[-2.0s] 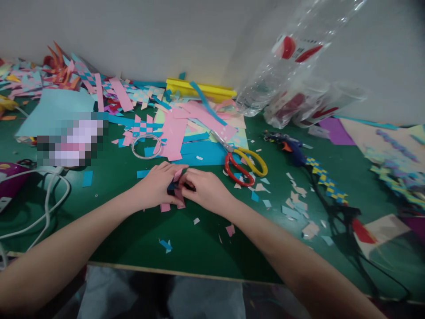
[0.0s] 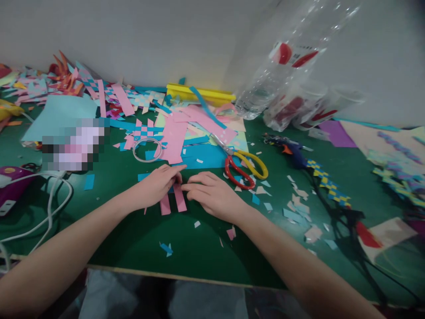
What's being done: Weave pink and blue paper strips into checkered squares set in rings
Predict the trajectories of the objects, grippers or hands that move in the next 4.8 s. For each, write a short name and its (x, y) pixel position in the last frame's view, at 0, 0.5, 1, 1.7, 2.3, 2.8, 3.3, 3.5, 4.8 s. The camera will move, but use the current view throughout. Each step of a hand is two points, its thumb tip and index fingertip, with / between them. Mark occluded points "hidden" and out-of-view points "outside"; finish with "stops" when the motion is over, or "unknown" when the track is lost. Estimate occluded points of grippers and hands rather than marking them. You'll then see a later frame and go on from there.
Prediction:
left hand: (174, 180)/(190, 169) (177, 187)/(190, 172) (179, 182)/(190, 170) (174, 193)/(168, 176) (174, 199)/(180, 178) (178, 182)/(179, 165) (179, 179)/(176, 177) (180, 181)/(178, 172) (183, 192)/(183, 190)
right hand: (194, 193)/(187, 200) (193, 196)/(193, 205) (196, 196)/(194, 205) (203, 184)/(195, 187) (194, 185)/(188, 180) (186, 191)/(186, 184) (187, 187)/(186, 190) (187, 189)/(185, 194) (185, 196)/(182, 198)

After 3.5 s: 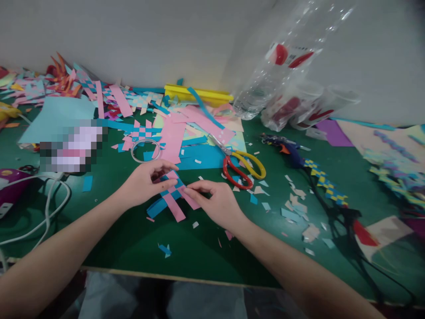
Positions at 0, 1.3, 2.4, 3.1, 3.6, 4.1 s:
pink and blue woven paper piece: (170, 190) (166, 199) (171, 176) (174, 171) (173, 166) (183, 182)
left hand: (178, 182)/(176, 173) (181, 193)/(181, 191) (167, 167)/(170, 150) (169, 167)/(165, 155) (169, 167)/(165, 156) (181, 179)/(177, 155)
right hand: (185, 190)/(183, 195) (183, 196)/(180, 199) (192, 181)/(191, 186) (202, 169)/(200, 170) (205, 175)/(204, 192) (190, 193)/(184, 173)

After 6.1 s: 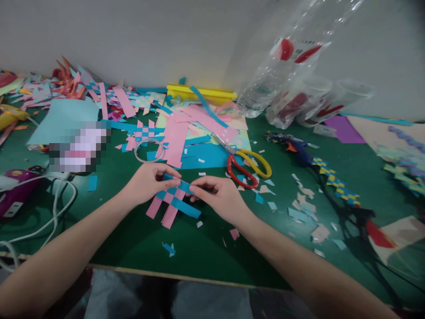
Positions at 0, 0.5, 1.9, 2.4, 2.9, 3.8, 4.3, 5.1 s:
pink and blue woven paper piece: (173, 194) (168, 189) (171, 195) (172, 195) (176, 185) stops
thin white tape roll: (149, 151) (149, 151) (149, 151) (149, 151) (149, 151) (167, 158) (161, 159) (161, 159)
left hand: (182, 181)/(180, 179) (176, 176)/(176, 174) (177, 192)/(178, 185) (176, 189)/(180, 184) (160, 165)/(160, 160) (173, 170)/(171, 168) (173, 176)/(174, 177) (170, 176)/(169, 177)
right hand: (189, 189)/(188, 190) (197, 184)/(191, 178) (191, 214)/(185, 201) (187, 207)/(193, 210) (189, 203)/(182, 195) (177, 166)/(181, 159) (178, 173)/(177, 166) (183, 174)/(182, 175)

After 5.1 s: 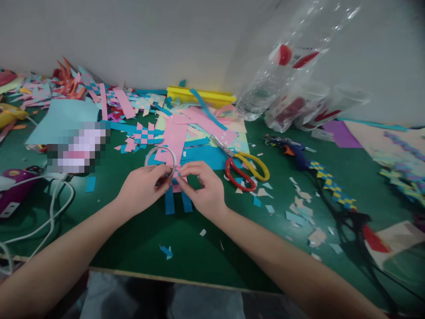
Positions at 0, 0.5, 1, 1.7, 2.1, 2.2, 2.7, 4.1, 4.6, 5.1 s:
thin white tape roll: (160, 161) (162, 165) (165, 167) (146, 139) stops
left hand: (169, 178)/(168, 179) (172, 177)/(169, 181) (164, 170)/(164, 178) (161, 165)/(169, 161) (173, 174)/(176, 172) (175, 177)/(177, 176) (173, 173)/(177, 169) (184, 187)/(187, 189) (182, 185)/(184, 187) (180, 185)/(183, 187)
right hand: (182, 176)/(181, 178) (179, 178)/(178, 179) (179, 194)/(174, 202) (182, 175)/(182, 179) (181, 176)/(183, 174) (180, 176)/(181, 173) (191, 172)/(189, 174) (198, 213)/(195, 212) (191, 193)/(189, 191) (187, 193)/(185, 191)

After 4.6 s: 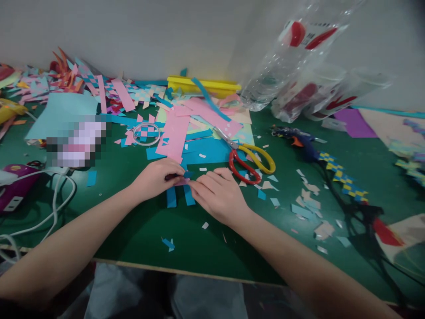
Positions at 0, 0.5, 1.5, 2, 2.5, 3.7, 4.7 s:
left hand: (184, 178)/(185, 179) (181, 178)/(185, 180) (182, 184)/(190, 173) (188, 196)/(194, 169) stops

